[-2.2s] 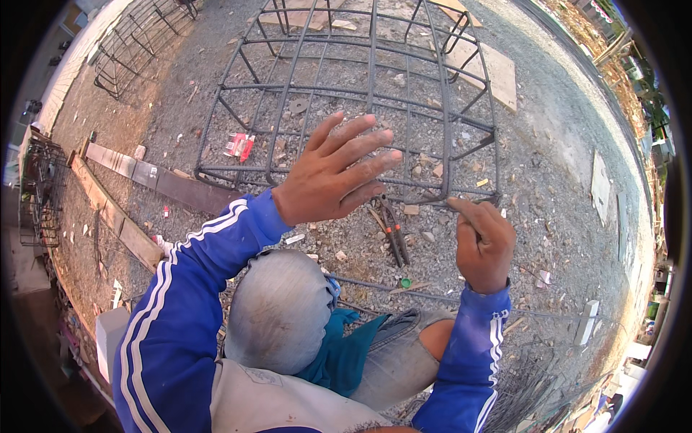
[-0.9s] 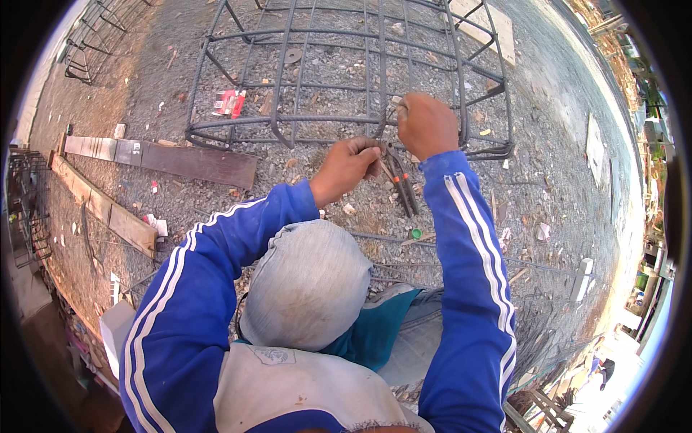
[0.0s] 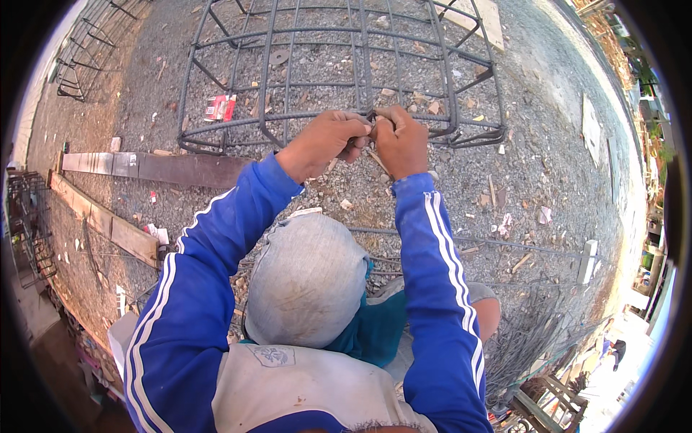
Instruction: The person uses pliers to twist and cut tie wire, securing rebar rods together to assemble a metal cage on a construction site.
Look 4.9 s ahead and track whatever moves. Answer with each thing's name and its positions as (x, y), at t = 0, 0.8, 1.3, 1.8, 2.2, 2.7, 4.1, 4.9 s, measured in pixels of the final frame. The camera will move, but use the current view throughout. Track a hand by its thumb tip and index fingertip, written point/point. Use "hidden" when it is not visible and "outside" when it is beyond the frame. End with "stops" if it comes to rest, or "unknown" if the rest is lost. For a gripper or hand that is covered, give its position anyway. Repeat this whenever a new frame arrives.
thin tie wire: (371, 126) (365, 111) (366, 111) (367, 119) (369, 115) (371, 128) (374, 130) (375, 119)
left hand: (367, 127)/(375, 136) (352, 110)/(352, 107) (359, 95)/(346, 111) (379, 101)/(353, 125) (376, 106)/(359, 124) (372, 117)/(361, 131) (365, 116)/(364, 120) (366, 146)/(370, 140)
right hand: (383, 120)/(380, 114) (364, 122)/(370, 128) (359, 120)/(365, 123) (354, 131)/(369, 121) (368, 125)/(376, 128) (377, 148)/(378, 143) (383, 149)/(381, 146) (387, 107)/(394, 113)

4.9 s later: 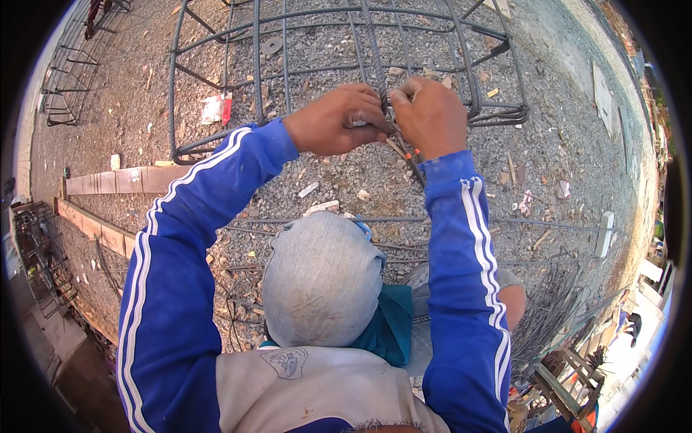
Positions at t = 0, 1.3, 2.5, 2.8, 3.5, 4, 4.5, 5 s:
pliers with orange-banded dark handles: (412, 157) (412, 157) (412, 157) (411, 157) (409, 156) (427, 163) (437, 175) (437, 171)
thin tie wire: (387, 111) (378, 106) (371, 125) (392, 109) (381, 115) (366, 129) (390, 127) (419, 223)
left hand: (379, 141)/(383, 134) (367, 95)/(358, 94) (387, 116)/(370, 121) (396, 104)/(365, 117) (371, 73)/(360, 70) (362, 143)/(353, 145) (404, 134)/(413, 146) (408, 140)/(423, 148)
right hand: (398, 94)/(406, 98) (377, 116)/(383, 117) (370, 139)/(372, 135) (397, 120)/(399, 122) (416, 175)/(425, 164) (423, 184)/(429, 184) (437, 205)/(432, 179) (438, 207)/(437, 163)

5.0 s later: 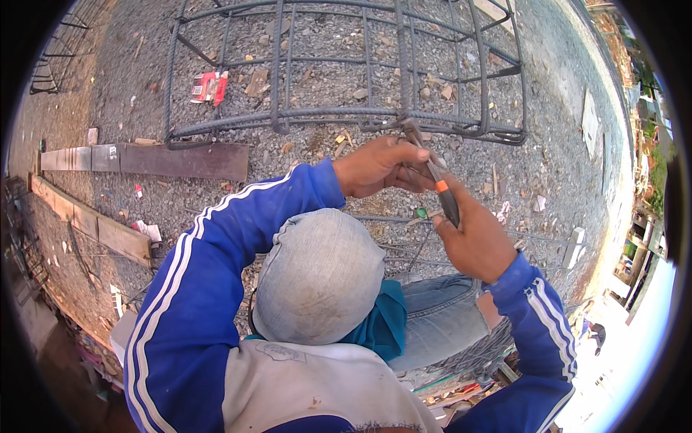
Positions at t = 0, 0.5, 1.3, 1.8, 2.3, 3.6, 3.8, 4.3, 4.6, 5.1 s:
pliers with orange-banded dark handles: (440, 184) (424, 193) (423, 209) (478, 149) (472, 150) (422, 198) (432, 200) (428, 198) (412, 193) (410, 193)
thin tie wire: (419, 233) (398, 204) (438, 292) (553, 117) hidden (406, 292) hidden hidden hidden hidden
left hand: (423, 154)/(433, 162) (412, 170)/(408, 170) (397, 192)/(427, 176) (459, 169)/(459, 148) (453, 184)/(472, 138) (386, 199)/(391, 157) (422, 204)/(444, 197) (440, 213)/(462, 210) (430, 220)/(443, 214) (415, 216)/(424, 210)
right hand: (442, 221)/(445, 179) (412, 216)/(434, 180) (411, 231)/(402, 228) (570, 242)/(575, 199) (516, 162)/(523, 151) (408, 229)/(399, 238) (419, 237)/(419, 229) (438, 245)/(433, 223) (404, 232)/(402, 239) (393, 225)/(399, 234)

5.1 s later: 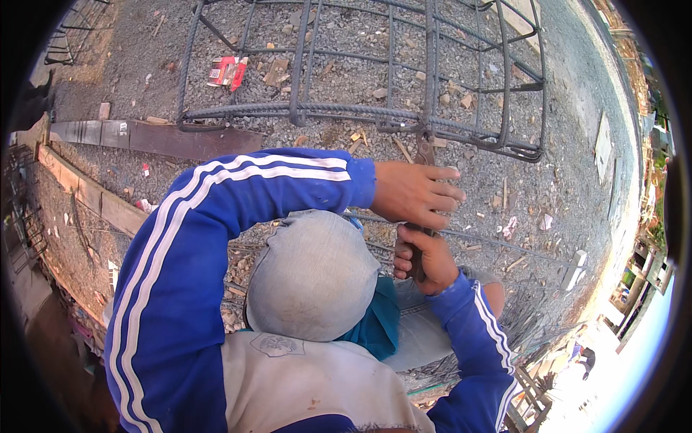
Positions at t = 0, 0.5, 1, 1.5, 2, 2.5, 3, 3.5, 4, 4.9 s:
pliers with orange-banded dark handles: (424, 199) (372, 188) (352, 149) (324, 167) (333, 170) (346, 176) (346, 176) (326, 179) (323, 188) (346, 252)
thin tie wire: hidden hidden hidden hidden hidden hidden hidden (367, 151) (373, 146) (334, 111)
left hand: (425, 223)/(434, 218) (362, 158)/(366, 167) (311, 135)/(305, 124) (301, 114)/(295, 97) (310, 123)/(298, 98) (308, 133)/(294, 105) (301, 170)/(296, 159) (324, 170)/(332, 167) (341, 163)/(346, 160) (315, 143)/(311, 128)
right hand: (402, 230)/(407, 240) (362, 209)/(369, 223) (348, 167)/(363, 174) (344, 159)/(353, 158) (353, 154)/(360, 151) (368, 155)/(374, 153) (377, 166)/(384, 161) (368, 174)/(374, 170) (396, 163)/(404, 159) (385, 80)/(370, 76)

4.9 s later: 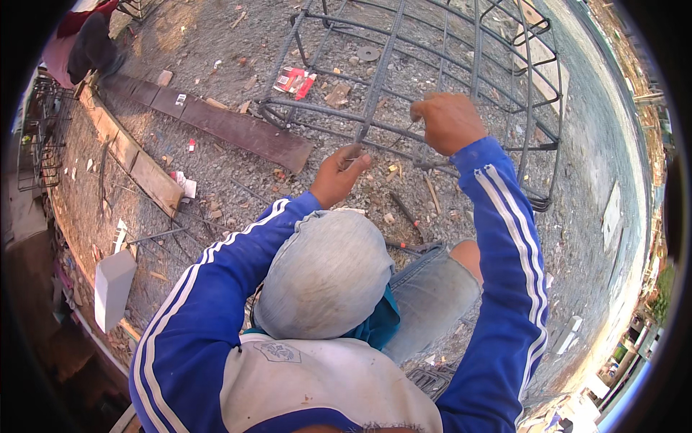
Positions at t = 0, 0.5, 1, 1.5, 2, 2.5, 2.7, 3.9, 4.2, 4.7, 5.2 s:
thin tie wire: (387, 136) (370, 134) (372, 126) (368, 130) (375, 129) (366, 119) (369, 121) (375, 121) (366, 144) (378, 126) hidden
left hand: (364, 160)/(362, 148) (356, 162)/(362, 159) (358, 145)/(359, 144) (360, 132)/(362, 139) (363, 130)/(357, 133) (357, 108)/(357, 104) (363, 114)/(362, 111) (393, 110)/(362, 129) (378, 121)/(365, 129) (379, 125)/(351, 127) (356, 93)/(339, 102)
right hand: (435, 119)/(423, 114) (389, 113)/(392, 111) (385, 131)/(392, 131) (375, 133)/(385, 129) (366, 131)/(376, 126) (367, 127)/(374, 131) (368, 129)/(375, 132) (366, 136)/(380, 133) (361, 154)/(365, 150) (376, 134)/(376, 137) (404, 204)/(391, 203)

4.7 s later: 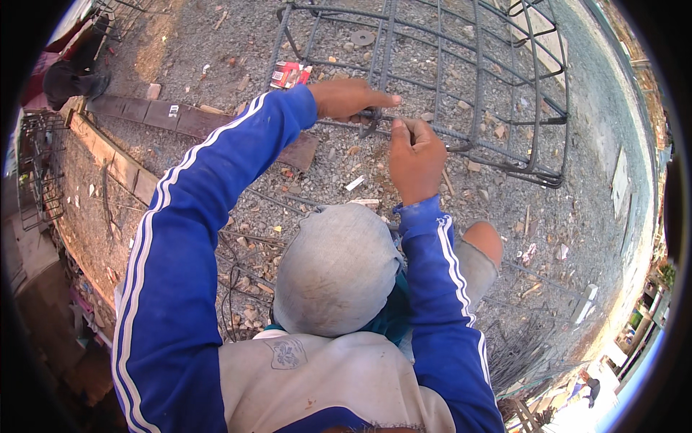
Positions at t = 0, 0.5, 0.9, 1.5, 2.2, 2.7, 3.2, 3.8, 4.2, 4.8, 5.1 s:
pliers with orange-banded dark handles: (416, 195) (416, 195) (411, 199) (445, 181) (405, 179) (420, 178) (395, 191) (366, 194) (388, 108) (402, 78) (375, 194)
left hand: (390, 116)/(360, 120) (361, 83)/(343, 94) (356, 73)/(338, 85) (329, 72)/(329, 74) (410, 140)/(413, 166) (411, 135)/(421, 161) (399, 166)/(405, 171) (378, 185)/(398, 155) (420, 130)/(425, 100) (403, 149)/(408, 104) (387, 203)/(398, 196)
right hand: (389, 127)/(389, 129) (419, 189)/(405, 189) (423, 214)/(412, 217) (444, 197)/(439, 195) (422, 165)/(424, 183) (413, 164)/(423, 173) (378, 237)/(408, 195) (373, 199)/(334, 199) (373, 201)/(379, 71) (339, 85)/(390, 52) (401, 272)/(419, 220)

